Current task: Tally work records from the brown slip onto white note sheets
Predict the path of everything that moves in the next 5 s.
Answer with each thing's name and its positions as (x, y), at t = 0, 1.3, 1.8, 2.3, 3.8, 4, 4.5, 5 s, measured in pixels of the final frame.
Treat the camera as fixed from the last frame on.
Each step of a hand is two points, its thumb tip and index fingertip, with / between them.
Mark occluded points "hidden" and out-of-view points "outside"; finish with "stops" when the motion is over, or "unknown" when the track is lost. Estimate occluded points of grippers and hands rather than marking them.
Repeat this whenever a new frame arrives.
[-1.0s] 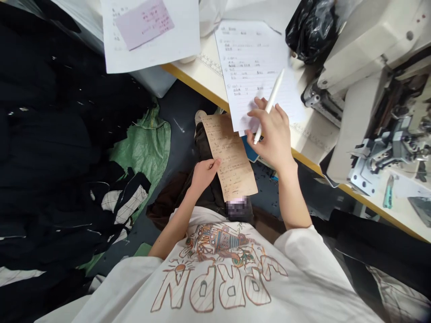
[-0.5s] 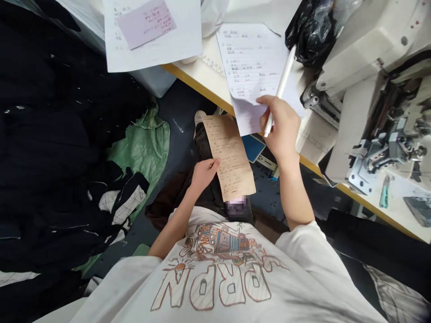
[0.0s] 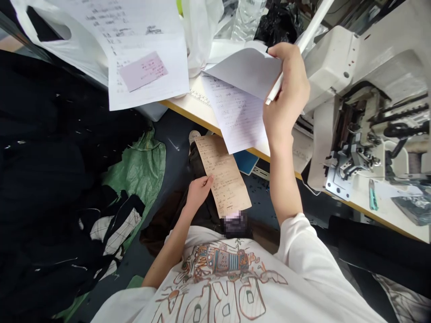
white pen: (299, 49) hidden hidden (283, 74) (290, 59) (285, 70) (291, 62) (299, 53)
white lined note sheet: (246, 70) hidden hidden (247, 71) (243, 75) (243, 79) stops

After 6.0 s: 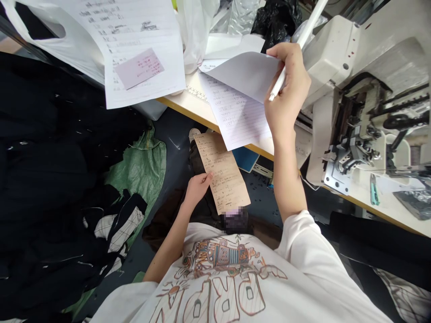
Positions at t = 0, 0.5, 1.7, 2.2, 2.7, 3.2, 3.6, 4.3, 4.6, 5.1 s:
brown handwritten slip: (223, 173) (223, 172) (208, 174) (206, 173) (208, 171) (216, 171) stops
white pen: (298, 48) (298, 46) (265, 96) (257, 101) (248, 123) (229, 176) (228, 162) (225, 162) (225, 162) (234, 165)
white lined note sheet: (244, 72) (244, 70) (236, 104) stops
left hand: (213, 174)/(203, 184) (213, 174)/(202, 183) (199, 175)/(199, 179) (199, 174)/(199, 175) (199, 172)/(200, 175) (209, 173)/(206, 185) stops
right hand: (276, 66)/(260, 57) (277, 69)/(262, 58) (257, 113)/(244, 108) (248, 104)/(244, 92) (245, 130)/(240, 114) (220, 170)/(218, 166) (213, 164)/(214, 166) (211, 165)/(214, 168) (212, 165)/(214, 167) (219, 159)/(219, 159)

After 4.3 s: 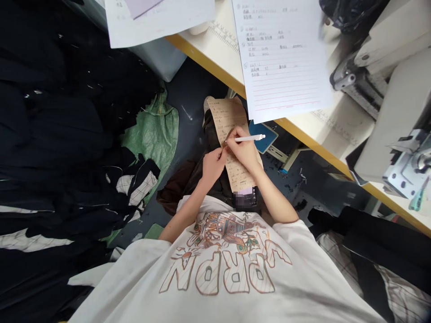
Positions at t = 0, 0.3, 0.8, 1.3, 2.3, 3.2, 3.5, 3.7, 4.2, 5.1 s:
brown handwritten slip: (233, 145) (233, 145) (234, 147) (232, 147) (232, 147) (236, 152) (237, 152) (244, 142) (241, 151) (242, 157)
white pen: (246, 138) (246, 138) (256, 142) (250, 136) (254, 139) (279, 173) (286, 177) (293, 175) (292, 177) (293, 181)
left hand: (226, 148)/(221, 161) (227, 147)/(221, 161) (226, 148)/(223, 160) (224, 146)/(221, 157) (224, 145)/(220, 157) (221, 157)/(212, 170) (216, 159)/(212, 171) (215, 168)/(219, 175) (222, 186)/(217, 192) (216, 194)/(202, 206)
right hand: (230, 139)/(233, 143) (230, 139)/(233, 142) (241, 133)/(239, 133) (230, 137)/(233, 142) (233, 135)/(234, 139) (258, 157)/(264, 146) (262, 160)/(270, 150) (269, 156)/(278, 146) (270, 158)/(279, 146) (272, 157)/(282, 151)

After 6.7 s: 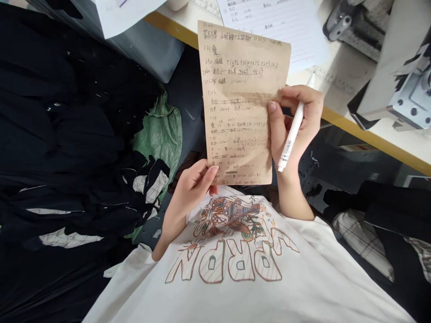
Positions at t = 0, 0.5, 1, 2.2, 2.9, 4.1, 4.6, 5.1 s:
brown handwritten slip: (242, 103) (241, 102) (244, 102) (241, 105) (217, 137) (210, 133) (202, 152) (207, 147)
white pen: (294, 125) (295, 125) (295, 122) (292, 124) (272, 161) (264, 142) (266, 144) (275, 133)
left hand: (218, 166)/(214, 179) (219, 167)/(214, 180) (213, 173)/(212, 189) (202, 172)/(205, 175) (191, 109)/(191, 106) (182, 133)/(186, 147) (188, 158)/(182, 170) (187, 175)/(192, 175)
right hand: (270, 104)/(280, 95) (274, 103)/(282, 94) (274, 102)/(282, 94) (270, 105)/(278, 97) (249, 147)/(252, 148) (233, 123)/(251, 125) (233, 122)/(252, 126) (242, 109)/(261, 114)

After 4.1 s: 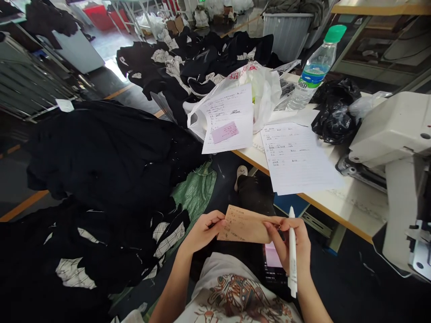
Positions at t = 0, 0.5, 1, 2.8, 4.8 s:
brown handwritten slip: (247, 226) (237, 238) (241, 232) (250, 229) (241, 217)
white pen: (292, 252) (294, 257) (302, 249) (309, 265) (286, 244)
left hand: (227, 220)/(226, 228) (223, 236)/(214, 245) (215, 251)/(218, 251) unknown
right hand: (267, 225)/(281, 232) (267, 226)/(282, 234) (274, 218)/(290, 226) (277, 229)/(293, 239) (263, 216)/(274, 225)

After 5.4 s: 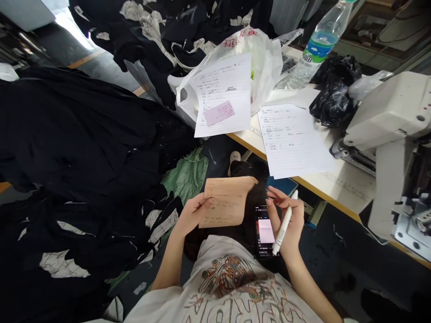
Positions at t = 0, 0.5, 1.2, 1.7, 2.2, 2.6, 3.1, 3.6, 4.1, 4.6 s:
brown handwritten slip: (226, 201) (217, 186) (234, 187) (233, 209) (233, 214) (233, 207) (235, 209) (238, 207) (238, 214) (240, 211)
white pen: (285, 223) (268, 247) (269, 229) (260, 224) (298, 189) (295, 228) (296, 240) (299, 239) (317, 259) (311, 272)
black smartphone: (265, 232) (266, 232) (262, 201) (249, 198) (252, 204) (259, 197) (267, 203) (269, 204) (268, 206) (270, 209)
left hand: (213, 200)/(217, 198) (213, 193)/(214, 189) (237, 208)/(240, 195) (235, 201)/(247, 199) (232, 204)/(241, 202) (243, 211)/(247, 202) (246, 225)/(250, 213) (249, 223)/(251, 212) (250, 228)/(251, 218) (253, 231)/(253, 220)
right hand: (267, 203)/(280, 208) (256, 244)/(269, 242) (252, 221)/(270, 219) (249, 217)/(259, 214) (289, 177)/(293, 171) (273, 213)/(290, 195) (269, 227)/(293, 208) (275, 225)/(292, 207) (294, 237)/(303, 229) (287, 254)/(283, 249)

